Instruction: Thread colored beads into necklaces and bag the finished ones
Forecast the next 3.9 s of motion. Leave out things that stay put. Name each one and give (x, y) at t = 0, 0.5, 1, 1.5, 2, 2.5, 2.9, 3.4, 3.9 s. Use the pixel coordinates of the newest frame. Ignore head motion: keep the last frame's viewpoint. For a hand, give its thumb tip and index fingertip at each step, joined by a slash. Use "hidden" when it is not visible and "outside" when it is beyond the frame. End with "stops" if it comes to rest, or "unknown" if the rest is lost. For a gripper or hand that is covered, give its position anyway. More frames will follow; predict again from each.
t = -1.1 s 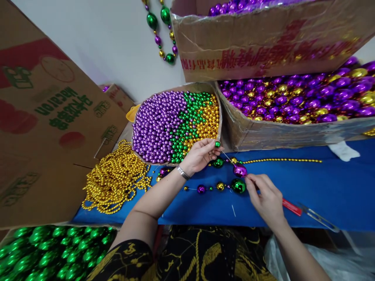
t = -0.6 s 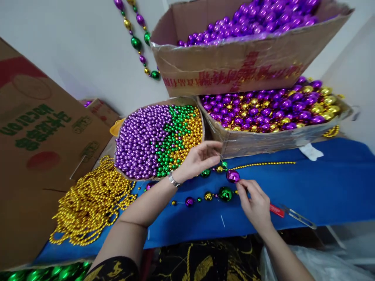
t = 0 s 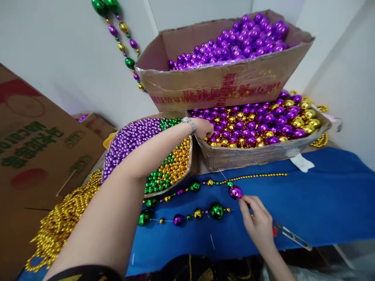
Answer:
threading needle: (224, 176) (206, 175) (198, 180) (199, 186) hidden hidden hidden hidden hidden
large purple bead: (236, 192) (219, 196) (213, 197) (209, 197) (214, 197) (212, 196) (211, 199) (218, 195) (227, 201)
small green bead: (230, 185) (215, 184) (209, 188) (204, 188) (214, 188) (210, 187) (208, 189) (214, 187) hidden
large gold bead: hidden (192, 166) (184, 175) (188, 183) (211, 179) (202, 180) (200, 182) (206, 181) (234, 198)
small purple bead: hidden hidden hidden hidden hidden (169, 163) (181, 176) hidden hidden
left hand: (203, 139)/(208, 139) (192, 172)/(197, 158) (184, 183)/(188, 168) (192, 192)/(192, 177) (176, 174)/(178, 164) (170, 162)/(175, 159) (182, 173)/(188, 170) (194, 181)/(196, 173) (227, 191)/(225, 189)
right hand: (242, 202)/(240, 200) (226, 207)/(224, 204) (221, 209)/(218, 204) (216, 206)/(216, 204) (213, 202)/(219, 195) (216, 203)/(220, 196) (217, 204)/(221, 198) (225, 203)/(228, 198) (240, 203)/(237, 190)

